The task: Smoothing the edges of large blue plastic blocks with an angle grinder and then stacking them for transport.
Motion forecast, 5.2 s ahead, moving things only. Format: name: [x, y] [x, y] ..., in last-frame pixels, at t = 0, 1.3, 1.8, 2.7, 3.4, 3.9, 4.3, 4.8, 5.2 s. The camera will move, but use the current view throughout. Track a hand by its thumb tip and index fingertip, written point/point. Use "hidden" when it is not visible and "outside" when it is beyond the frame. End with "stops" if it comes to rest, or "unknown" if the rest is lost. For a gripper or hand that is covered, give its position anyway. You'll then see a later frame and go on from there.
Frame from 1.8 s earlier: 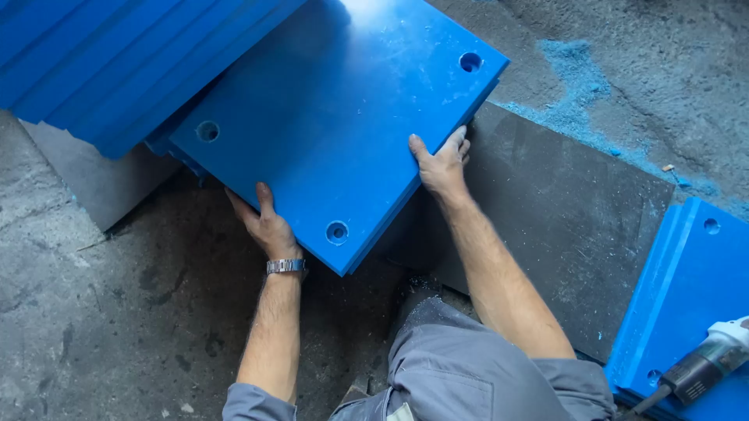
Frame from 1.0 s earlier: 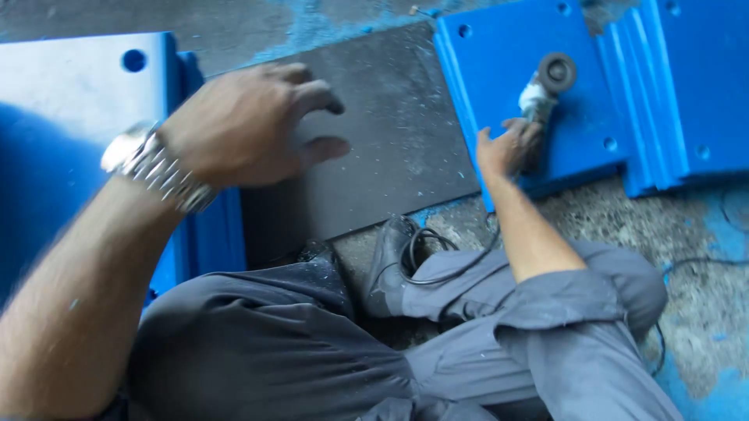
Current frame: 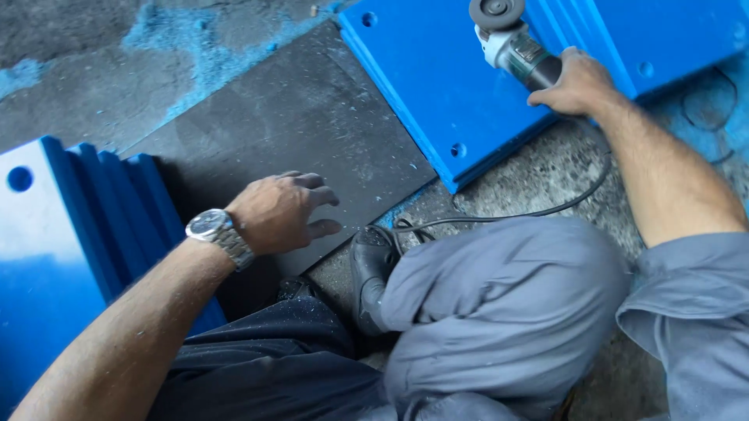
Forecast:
gray and green angle grinder: [518, 53] [545, 185] [527, 192] [527, 192] [527, 192] [527, 192] [527, 192] [527, 192] [533, 168]
blue square plastic block with corner holes: [466, 64] [466, 64] [466, 64] [422, 85] [333, 119] [292, 121] [293, 89] [225, 105] [202, 119]
left hand: [335, 231]/[329, 202] [313, 245]/[303, 221] [311, 251]/[300, 227] [375, 157]/[341, 148] [254, 232]/[260, 226] [123, 216]/[163, 244] [117, 218]/[57, 187] [118, 192]/[79, 153] [104, 215]/[77, 187]
right hand: [532, 106]/[563, 62] [491, 215]/[530, 218] [449, 176]/[468, 150] [403, 197]/[417, 174] [461, 188]/[431, 169] [403, 101]/[376, 89] [368, 62]/[397, 0] [482, 183]/[517, 179] [487, 178]/[515, 191]

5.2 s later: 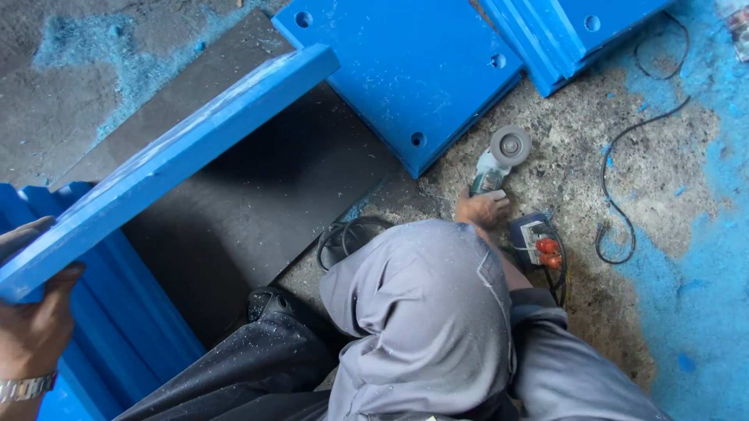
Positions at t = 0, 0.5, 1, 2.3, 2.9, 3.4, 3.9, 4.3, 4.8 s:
gray and green angle grinder: [493, 173] [529, 99] hidden hidden hidden hidden [337, 258] [364, 193] [360, 132]
blue square plastic block with corner holes: [176, 158] [111, 196] [86, 240] [127, 198] [142, 209] [141, 204] [110, 194] [165, 148] [232, 143]
left hand: [79, 261]/[50, 236] [107, 261]/[43, 245] [140, 258]/[79, 247] [179, 256]/[133, 216] [181, 260]/[137, 220] [175, 259]/[135, 221] [141, 233]/[89, 215] [245, 93]/[243, 42] [337, 44]/[331, 41]
right hand: [460, 185]/[488, 195] [507, 112]/[512, 97] unknown

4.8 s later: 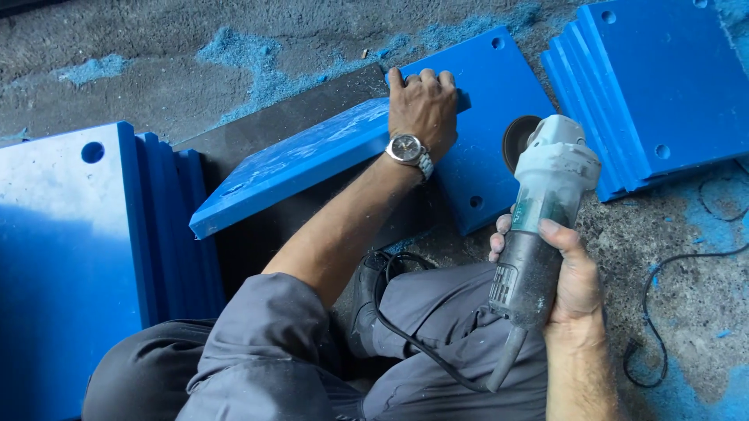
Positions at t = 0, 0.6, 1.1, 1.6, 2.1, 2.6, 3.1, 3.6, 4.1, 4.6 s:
gray and green angle grinder: [544, 214] [564, 226] [554, 230] [545, 231] [539, 232] [530, 235] [527, 227] [498, 235] [246, 313] [192, 327]
blue square plastic block with corner holes: [325, 152] [312, 107] [279, 140] [274, 160] [313, 150] [323, 142] [333, 164] [327, 167] [340, 170] [350, 174]
left hand: [438, 97]/[433, 93] [206, 52]/[177, 36] [145, 144]/[118, 105] [214, 167]/[195, 133] [316, 139]/[296, 103] [271, 163]/[246, 128] [220, 203]/[176, 184] [231, 199]/[168, 180] [224, 203]/[189, 194] [216, 205]/[191, 196]
right hand: [548, 226]/[518, 205] [573, 244]/[533, 216] [563, 251]/[529, 223] [551, 250]/[521, 222] [540, 255]/[513, 222] [523, 264]/[507, 226] [524, 245]/[508, 216] [491, 252]/[478, 221] [223, 340]/[243, 302] [163, 348]/[191, 314]

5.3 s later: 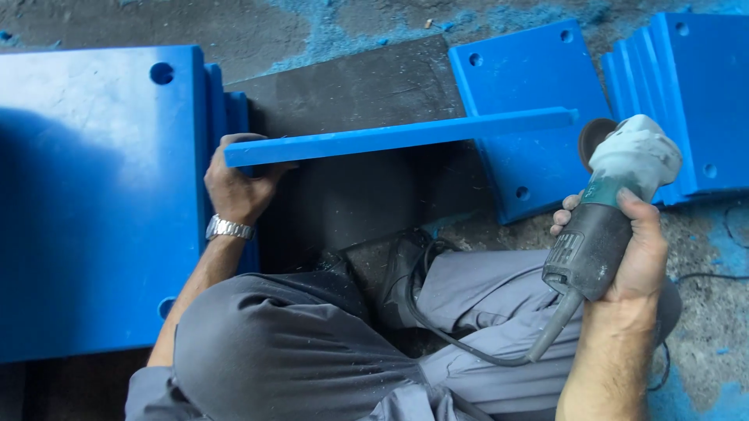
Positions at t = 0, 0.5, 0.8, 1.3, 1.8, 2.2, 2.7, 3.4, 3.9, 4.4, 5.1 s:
gray and green angle grinder: [611, 201] [561, 196] [642, 195] [675, 189] [662, 171] [631, 169] [600, 183] [613, 159] [561, 172] [611, 168] [604, 166]
blue square plastic block with corner holes: [400, 134] [380, 139] [386, 128] [362, 96] [335, 71] [401, 18] [350, 90] [392, 116] [378, 115] [387, 115] [381, 118]
left hand: [294, 162]/[264, 143] [285, 165]/[254, 146] [279, 154]/[237, 129] [462, 88]/[461, 45] [471, 41]/outside outside [274, 122]/[248, 90] [301, 155]/[276, 136] stops
right hand: [624, 198]/[583, 189] [571, 199]/[535, 190] [650, 193]/[613, 179] [696, 186]/[643, 175] [674, 181]/[624, 165] [645, 183]/[601, 167] [593, 206]/[574, 177] [603, 177]/[580, 156] [559, 188]/[538, 166] [607, 177]/[580, 153] [598, 176]/[568, 159]

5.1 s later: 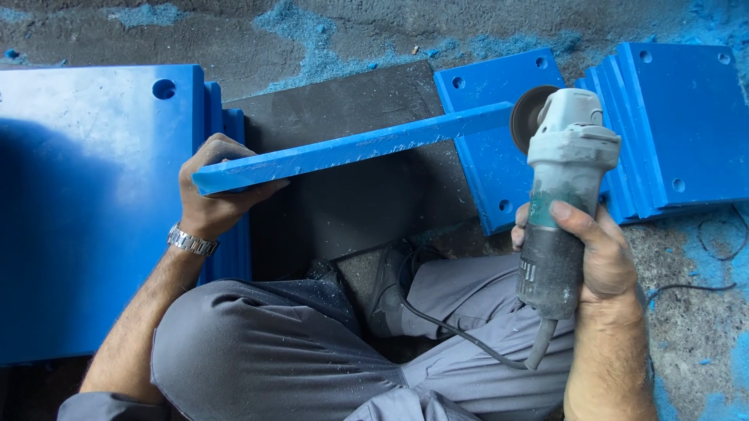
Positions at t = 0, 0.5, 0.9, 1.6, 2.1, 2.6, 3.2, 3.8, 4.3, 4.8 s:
gray and green angle grinder: [563, 199] [566, 201] [563, 208] [518, 220] [485, 229] [549, 207] [520, 209] [418, 223] [293, 254] [306, 247]
right hand: [556, 209]/[533, 190] [560, 208]/[537, 190] [568, 214]/[539, 191] [515, 223]/[487, 212] [493, 230]/[466, 218] [546, 217]/[527, 191] [504, 226]/[491, 201] [398, 247]/[395, 216] [278, 281]/[289, 241] [286, 276]/[298, 235]

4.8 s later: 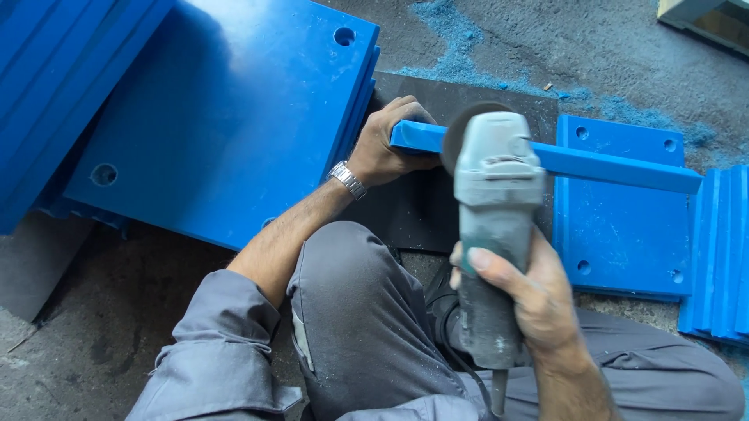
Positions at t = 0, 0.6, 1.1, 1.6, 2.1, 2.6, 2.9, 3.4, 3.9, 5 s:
gray and green angle grinder: [496, 234] [467, 231] [553, 252] [503, 291] [510, 287] [517, 284] [663, 314] [738, 333] [724, 279] outside
blue square plastic block with corner holes: [550, 159] [546, 161] [511, 155] [546, 189] [545, 190] [547, 191] [511, 183] [567, 130] [492, 93] [543, 100]
left hand: [443, 163]/[432, 130] [442, 164]/[430, 128] [448, 169]/[436, 136] [432, 193]/[433, 165] [433, 200]/[439, 170] [433, 203]/[438, 174] [435, 199]/[436, 172] [493, 131]/[496, 87] [629, 87]/[655, 62] [668, 115]/[688, 95]
right hand: [482, 252]/[477, 220] [455, 250]/[452, 219] [537, 272]/[524, 238] [512, 320]/[480, 281] [511, 310]/[484, 282] [525, 304]/[493, 280] [660, 342]/[644, 288] outside/[707, 314] [744, 300]/[689, 270] outside/[741, 302]

